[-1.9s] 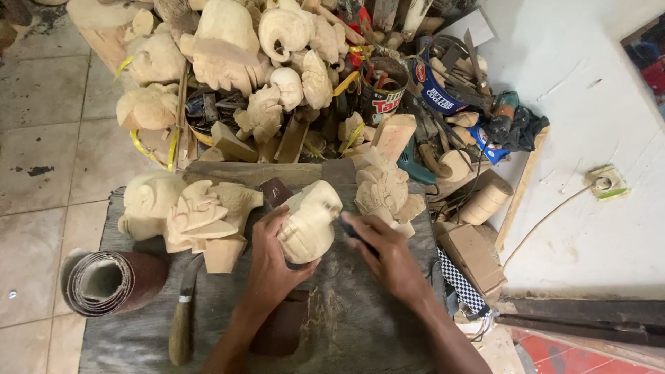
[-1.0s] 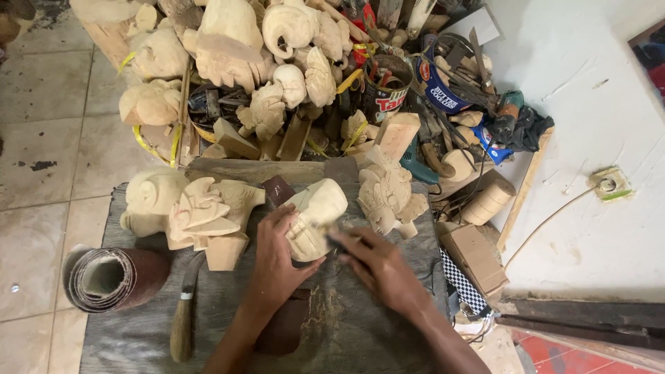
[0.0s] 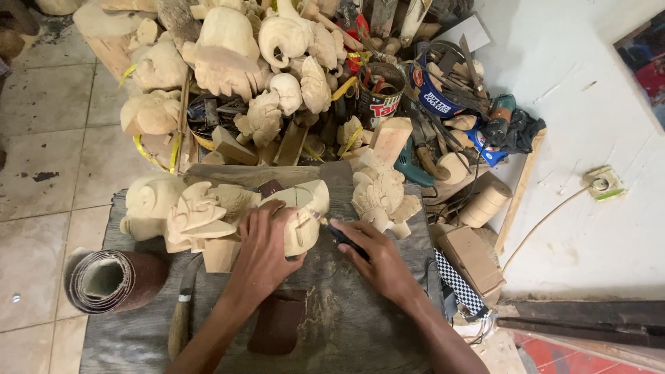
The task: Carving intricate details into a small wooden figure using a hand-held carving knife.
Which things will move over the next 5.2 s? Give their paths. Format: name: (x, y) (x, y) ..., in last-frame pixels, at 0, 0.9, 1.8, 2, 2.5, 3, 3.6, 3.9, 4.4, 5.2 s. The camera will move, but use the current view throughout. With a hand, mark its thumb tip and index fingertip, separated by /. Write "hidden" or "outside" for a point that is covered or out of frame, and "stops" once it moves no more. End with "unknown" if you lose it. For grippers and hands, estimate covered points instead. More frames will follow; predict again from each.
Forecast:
left hand: (298, 253)/(293, 210) (304, 246)/(302, 201) (304, 246)/(302, 201) (305, 247)/(302, 202) (311, 247)/(306, 202) stops

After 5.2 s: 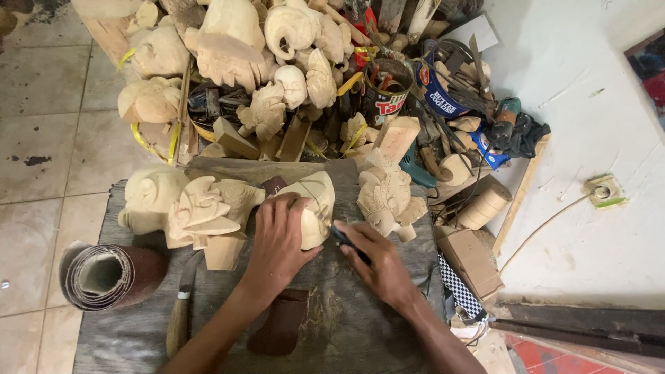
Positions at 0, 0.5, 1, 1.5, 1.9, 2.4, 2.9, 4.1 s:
left hand: (316, 248)/(308, 202) (320, 249)/(306, 199) (321, 248)/(302, 198) (321, 249)/(303, 199) (324, 246)/(298, 193) (325, 247)/(294, 194) stops

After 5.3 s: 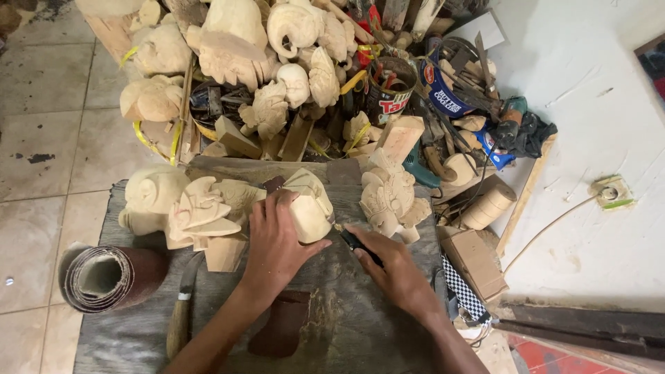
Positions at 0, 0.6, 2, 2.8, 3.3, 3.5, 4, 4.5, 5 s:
small pale wooden head carving: (306, 208) (308, 207) (308, 206) (309, 207) (311, 208) (310, 208) (313, 223) stops
black-handled carving tool: (353, 242) (351, 233) (352, 240) (352, 239) (350, 223) (351, 240) (368, 221) (366, 225) (351, 231)
left hand: (330, 244)/(291, 197) (328, 246)/(292, 197) (329, 245)/(293, 196) (329, 245)/(295, 197) (326, 248)/(299, 197) (323, 247)/(299, 197) (327, 262)/(305, 188) (320, 259)/(310, 189) (315, 256)/(313, 199)
right hand: (355, 254)/(347, 224) (350, 247)/(346, 214) (353, 256)/(348, 226) (357, 253)/(349, 223) (352, 238)/(347, 211) (358, 251)/(348, 226) (372, 233)/(370, 202) (369, 237)/(364, 207) (354, 240)/(349, 211)

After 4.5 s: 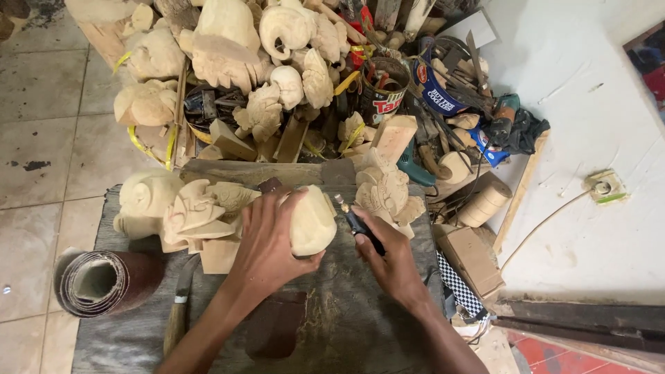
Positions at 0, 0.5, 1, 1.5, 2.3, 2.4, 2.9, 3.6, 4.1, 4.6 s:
black-handled carving tool: (359, 224) (344, 230) (339, 229) (336, 231) (340, 241) (340, 239) (337, 235) (336, 233) (333, 230) (333, 241)
left hand: (314, 259)/(302, 190) (310, 257)/(306, 200) (303, 260)/(305, 205) (308, 263)/(293, 204) (306, 259)/(289, 201) (307, 259)/(290, 201) (308, 257)/(289, 201) (312, 260)/(294, 203) (301, 259)/(299, 203) (309, 261)/(291, 200)
right hand: (361, 236)/(356, 206) (347, 239)/(341, 210) (346, 241)/(342, 212) (340, 246)/(337, 213) (345, 257)/(339, 223) (343, 256)/(340, 221) (339, 249)/(337, 215) (341, 247)/(335, 216) (337, 247)/(328, 218) (340, 254)/(330, 224)

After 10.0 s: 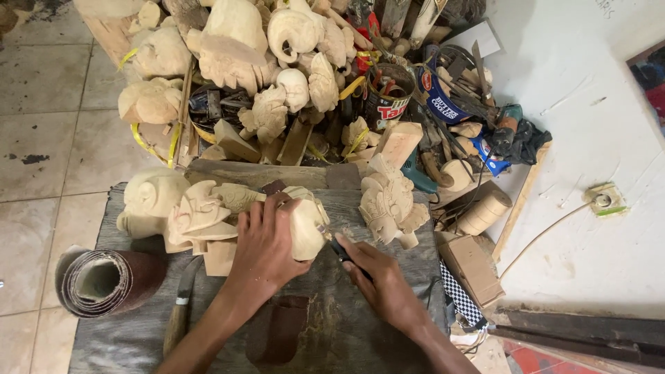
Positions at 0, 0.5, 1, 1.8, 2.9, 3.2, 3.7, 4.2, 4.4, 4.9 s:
small pale wooden head carving: (301, 222) (303, 223) (305, 223) (312, 230) stops
black-handled carving tool: (343, 252) (340, 257) (351, 254) (354, 242) (352, 235) (345, 241) (346, 244) (350, 249) (348, 252) (343, 256)
left hand: (311, 266)/(292, 204) (311, 267)/(301, 207) (319, 261)/(296, 187) (321, 269)/(309, 200) (315, 266)/(305, 203) (315, 265)/(305, 204) (316, 264)/(304, 204) (316, 269)/(305, 209) (317, 269)/(304, 208) (319, 268)/(301, 203)
right hand: (347, 267)/(342, 233) (341, 268)/(334, 235) (346, 269)/(345, 231) (352, 259)/(349, 225) (349, 247)/(346, 218) (342, 253)/(339, 227) (342, 255)/(337, 228) (348, 261)/(339, 231) (349, 267)/(341, 239) (350, 272)/(336, 242)

